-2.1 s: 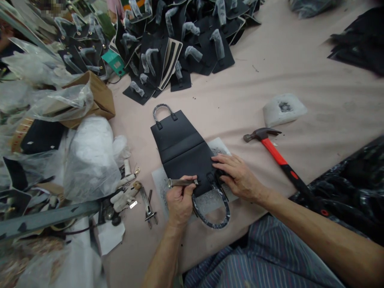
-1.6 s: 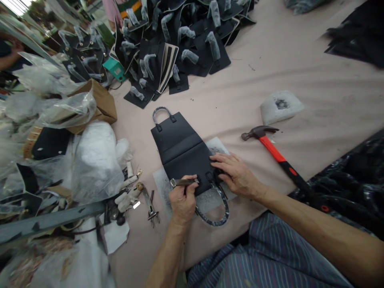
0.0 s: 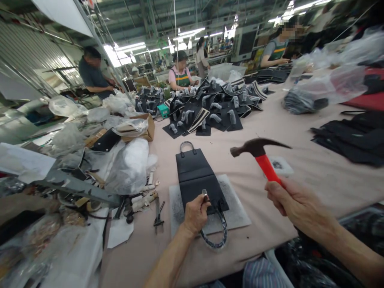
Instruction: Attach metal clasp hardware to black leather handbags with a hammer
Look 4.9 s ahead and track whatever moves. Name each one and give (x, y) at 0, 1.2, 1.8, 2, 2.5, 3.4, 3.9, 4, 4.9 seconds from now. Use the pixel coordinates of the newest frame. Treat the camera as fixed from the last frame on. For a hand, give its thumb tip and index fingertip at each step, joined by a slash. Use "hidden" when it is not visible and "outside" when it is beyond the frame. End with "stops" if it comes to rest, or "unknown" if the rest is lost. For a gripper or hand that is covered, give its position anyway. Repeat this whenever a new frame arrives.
red and black claw hammer: (273, 178) (254, 195) (266, 209) stops
flat steel punch: (205, 196) (207, 196) (202, 196) (175, 186) (164, 197) (167, 201) stops
thin metal punch rod: (162, 207) (162, 207) (162, 207) hidden hidden (159, 205) (163, 207) (165, 203) (197, 198)
left hand: (206, 203)/(210, 202) (207, 203)/(210, 202) (208, 201)/(210, 200) (182, 185)/(184, 188) (164, 202)/(164, 208) (152, 212)/(157, 210) (159, 212)/(161, 214) (164, 207)/(164, 213) (202, 201)/(202, 201)
right hand: (267, 186)/(268, 196) (251, 199)/(259, 209) (217, 209)/(210, 198) stops

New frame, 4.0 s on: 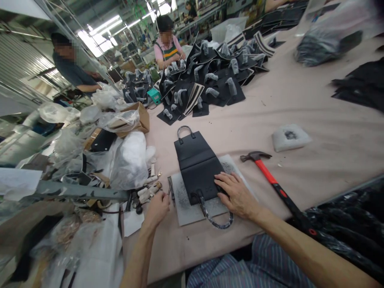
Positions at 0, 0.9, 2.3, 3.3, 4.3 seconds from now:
red and black claw hammer: (275, 184) (275, 184) (274, 181) (242, 200) (268, 171)
thin metal punch rod: (169, 192) (199, 184) (203, 184) (206, 187) (206, 185)
left hand: (168, 196)/(170, 201) (204, 186)/(205, 186) (207, 186)/(209, 187) (207, 189)/(210, 190) (207, 188)/(211, 185)
right hand: (222, 193)/(213, 183) (222, 193)/(214, 182) (277, 189)/(277, 183) (245, 196)/(252, 204) (255, 180)/(250, 171)

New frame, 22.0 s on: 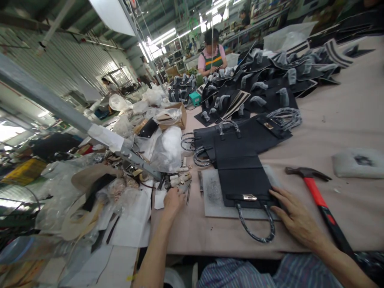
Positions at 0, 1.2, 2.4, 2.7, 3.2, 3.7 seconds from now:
two-pronged metal tool: (182, 190) (209, 197) (257, 181) (257, 181) (251, 178) (252, 180)
black handbag panel with clasp: (239, 167) (241, 168) (252, 159) (252, 157) (247, 157) (249, 157)
left hand: (182, 193)/(180, 193) (216, 203)/(210, 198) (266, 186)/(261, 181) (265, 186)/(261, 180) (262, 184)/(257, 179) (263, 186)/(258, 183)
right hand: (273, 205)/(269, 191) (276, 207)/(271, 193) (279, 207)/(273, 192) (279, 207)/(274, 191) (279, 206)/(278, 191) (279, 207)/(278, 192)

